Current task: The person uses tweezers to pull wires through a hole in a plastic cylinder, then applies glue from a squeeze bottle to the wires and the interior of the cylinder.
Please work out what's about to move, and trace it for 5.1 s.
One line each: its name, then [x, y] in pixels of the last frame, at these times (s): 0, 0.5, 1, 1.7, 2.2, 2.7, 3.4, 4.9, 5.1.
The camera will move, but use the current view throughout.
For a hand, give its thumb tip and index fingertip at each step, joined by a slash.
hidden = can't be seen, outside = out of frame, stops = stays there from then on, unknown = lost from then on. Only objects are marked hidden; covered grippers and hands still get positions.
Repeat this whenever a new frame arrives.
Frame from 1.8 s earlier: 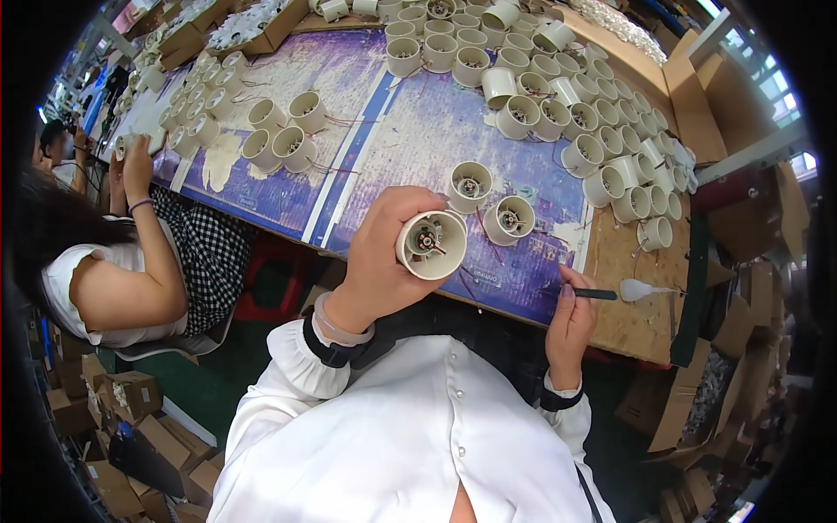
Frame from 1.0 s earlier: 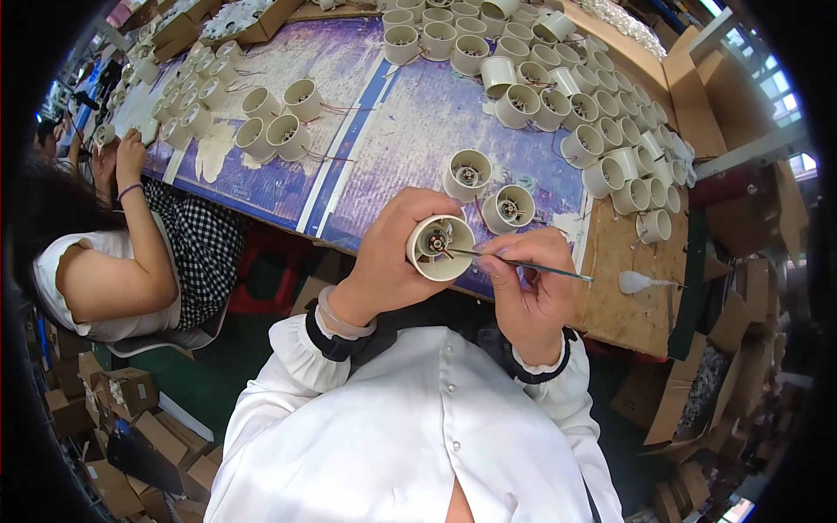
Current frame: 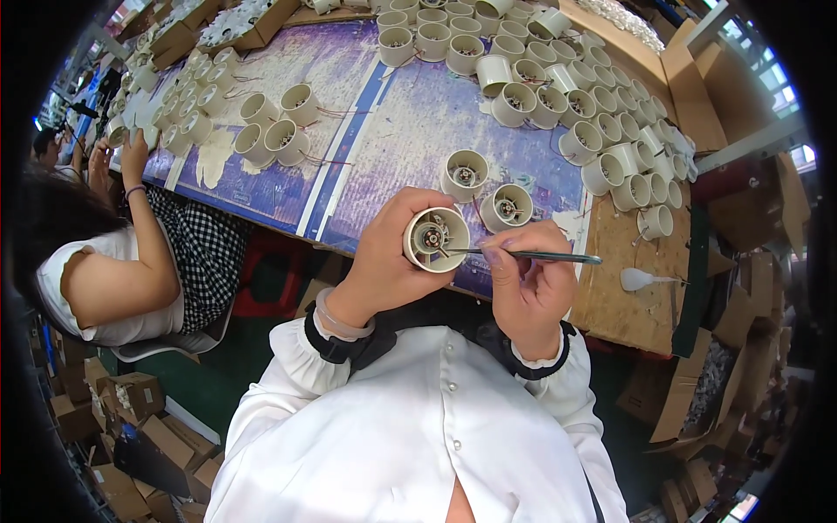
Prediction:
dark green tweezers: [526, 255] [518, 239] [514, 240] [514, 251] [509, 254] [508, 265] [496, 274] [554, 229] [554, 229]
glue squeeze bottle: [637, 278] [637, 278] [637, 278] [637, 278] [637, 278] [637, 278] [637, 278] [625, 276] [611, 282]
cream plastic cylinder with wires: [437, 239] [438, 241] [437, 244] [436, 246] [435, 248] [432, 245] [433, 249] [372, 236] [373, 234]
right hand: [486, 246]/[503, 240] [484, 240]/[501, 231] [476, 236]/[493, 231] [472, 245]/[489, 242] [468, 245]/[485, 245] [475, 252]/[489, 252] [464, 256]/[482, 258] [611, 272]/[625, 268] [590, 277]/[599, 267]

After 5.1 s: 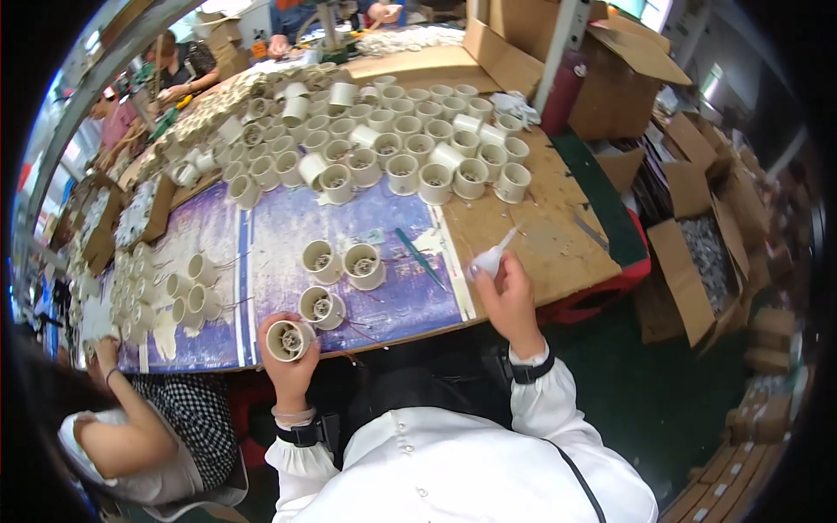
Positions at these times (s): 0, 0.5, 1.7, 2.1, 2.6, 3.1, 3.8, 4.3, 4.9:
glue squeeze bottle: [488, 261] [394, 318] [399, 354] [400, 359] [400, 356] [399, 366] [396, 372] stops
cream plastic cylinder with wires: [288, 340] [266, 345] [285, 351] [292, 355] [307, 358] stops
left hand: [314, 341]/[286, 315] [301, 346]/[266, 321] [324, 357]/[281, 325] [328, 358]/[281, 331] [333, 357]/[289, 336] unknown
right hand: [475, 270]/[481, 257] [412, 319]/[398, 290] [405, 352]/[413, 333] [404, 357]/[416, 336] [410, 357]/[419, 334] [408, 375]/[420, 347] [405, 386]/[413, 357] stops

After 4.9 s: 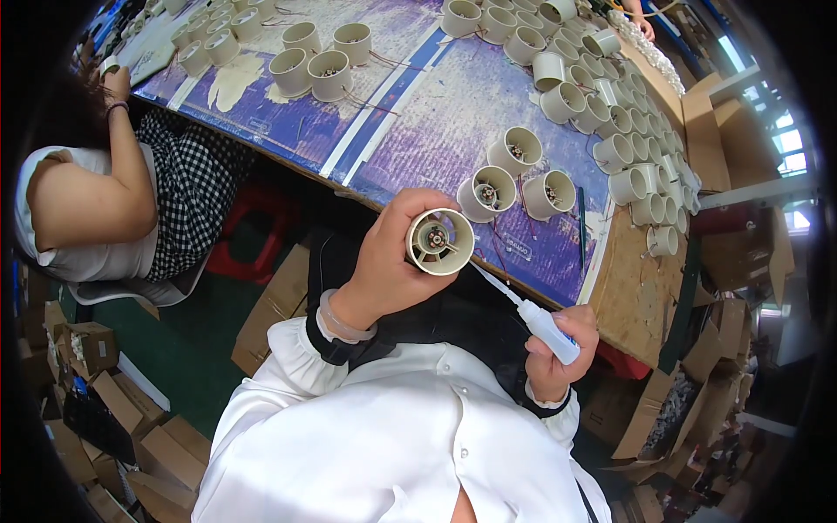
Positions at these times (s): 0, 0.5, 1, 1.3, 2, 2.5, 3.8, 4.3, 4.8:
glue squeeze bottle: [548, 331] [547, 331] [545, 332] [543, 333] [543, 331] [557, 325] [595, 302] [579, 298] [573, 297]
cream plastic cylinder with wires: [441, 242] [439, 242] [437, 244] [436, 245] [434, 249] [430, 243] [362, 121] stops
cream plastic cylinder with wires: [487, 194] [487, 194] [487, 194] [487, 194] [487, 194] [487, 194] [485, 194] [460, 190] [461, 197]
left hand: [461, 260]/[444, 203] [460, 261]/[445, 206] [458, 262]/[442, 206] [456, 262]/[442, 208] [458, 269]/[447, 214] [450, 271]/[440, 207] [476, 225]/[484, 159] [466, 230]/[454, 155] [468, 240]/[452, 165]
right hand: [509, 336]/[555, 320] [506, 338]/[553, 320] [505, 338]/[553, 320] [504, 337]/[551, 320] [509, 343]/[550, 318] [524, 334]/[562, 313] [604, 311]/[594, 290] [575, 304]/[579, 289] [565, 301]/[573, 288]

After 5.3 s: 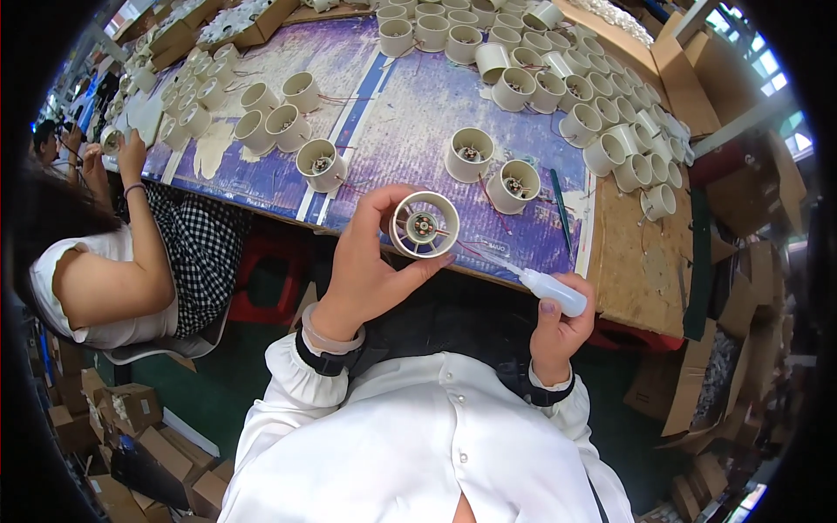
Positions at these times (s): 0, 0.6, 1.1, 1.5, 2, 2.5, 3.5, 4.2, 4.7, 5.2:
glue squeeze bottle: [553, 292] [547, 302] [545, 309] [540, 313] [539, 312] [540, 313] [613, 283] [587, 285] [569, 292] [568, 293]
cream plastic cylinder with wires: [424, 225] [422, 231] [421, 231] [420, 233] [419, 235] [420, 236] hidden [374, 162] stops
cream plastic cylinder with wires: [468, 153] [468, 153] [468, 153] [468, 153] [468, 153] [468, 153] [468, 153] [444, 211] [437, 227] [442, 229]
left hand: [445, 257]/[411, 194] [445, 261]/[413, 201] [443, 264]/[411, 203] [443, 264]/[411, 203] [443, 264]/[411, 206] [444, 265]/[414, 208] [426, 181]/[427, 122] [451, 245]/[439, 178] [455, 267]/[427, 190] [461, 271]/[429, 193]
right hand: [544, 300]/[555, 280] [527, 314]/[553, 290] [511, 322]/[550, 298] [510, 327]/[548, 301] [508, 327]/[548, 300] [505, 324]/[547, 300] [624, 292]/[610, 271] [593, 292]/[583, 273] [566, 296]/[569, 279] [562, 298]/[568, 281]

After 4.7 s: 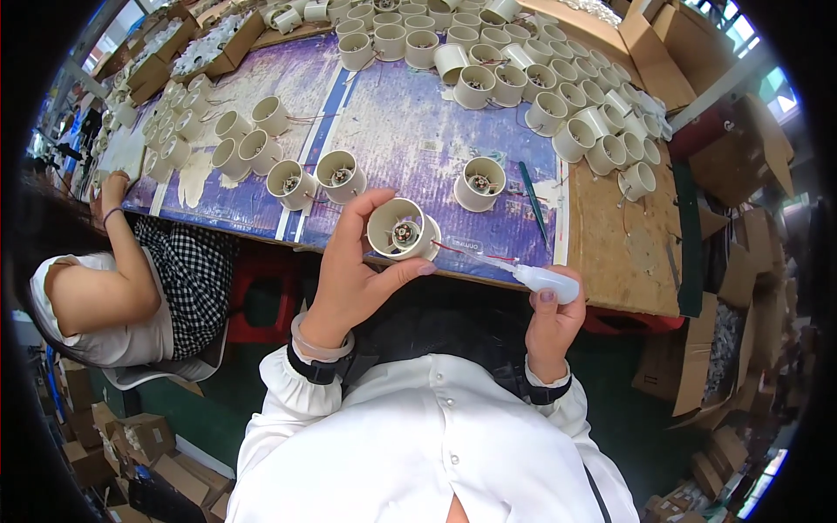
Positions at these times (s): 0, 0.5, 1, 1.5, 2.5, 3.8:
glue squeeze bottle: [547, 282] [546, 284] [544, 287] [537, 297] [535, 301] [592, 272]
cream plastic cylinder with wires: [402, 230] [406, 232] [415, 241] [413, 242] [407, 240] [377, 178]
left hand: [424, 268]/[389, 195] [431, 272]/[391, 198] [441, 274]/[408, 210] [437, 275]/[405, 213] [433, 273]/[401, 209] [479, 228]/[471, 159]
right hand: [544, 287]/[546, 269] [539, 288]/[546, 272] [532, 296]/[546, 279] [515, 305]/[543, 287] [509, 312]/[542, 286] [600, 276]/[585, 263]

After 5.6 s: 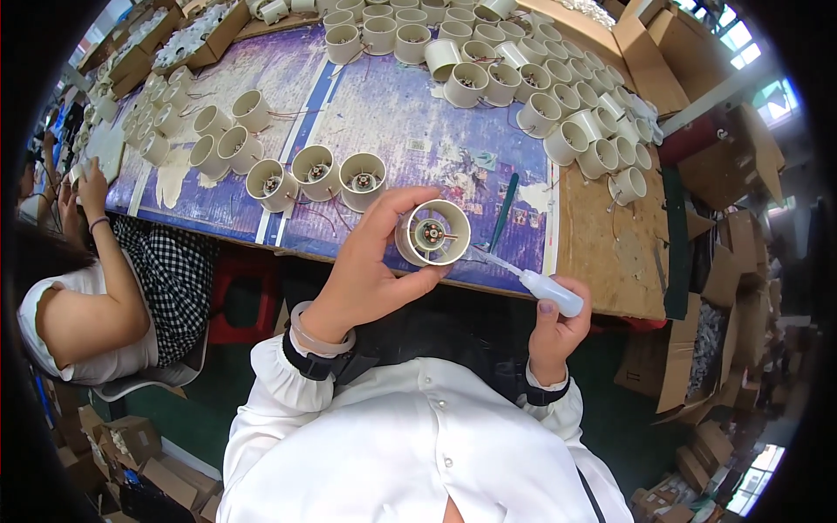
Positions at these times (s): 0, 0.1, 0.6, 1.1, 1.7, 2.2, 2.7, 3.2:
glue squeeze bottle: [552, 292] [550, 295] [548, 306] [542, 314] [545, 309] [606, 269] [619, 246] [616, 250]
cream plastic cylinder with wires: [434, 233] [432, 233] [427, 239] [423, 242] [419, 244] [372, 257] [293, 194] [263, 196]
left hand: [432, 269]/[432, 193] [432, 270]/[430, 194] [432, 274]/[427, 201] [429, 277]/[424, 206] [427, 281]/[421, 211] [383, 284]/[368, 224] [310, 211]/[285, 164] [280, 207]/[260, 163]
right hand: [542, 297]/[554, 280] [536, 301]/[553, 286] [521, 315]/[554, 295] [512, 326]/[550, 301] [521, 319]/[553, 296] [617, 274]/[601, 261] [618, 256]/[613, 238] [607, 254]/[617, 243]

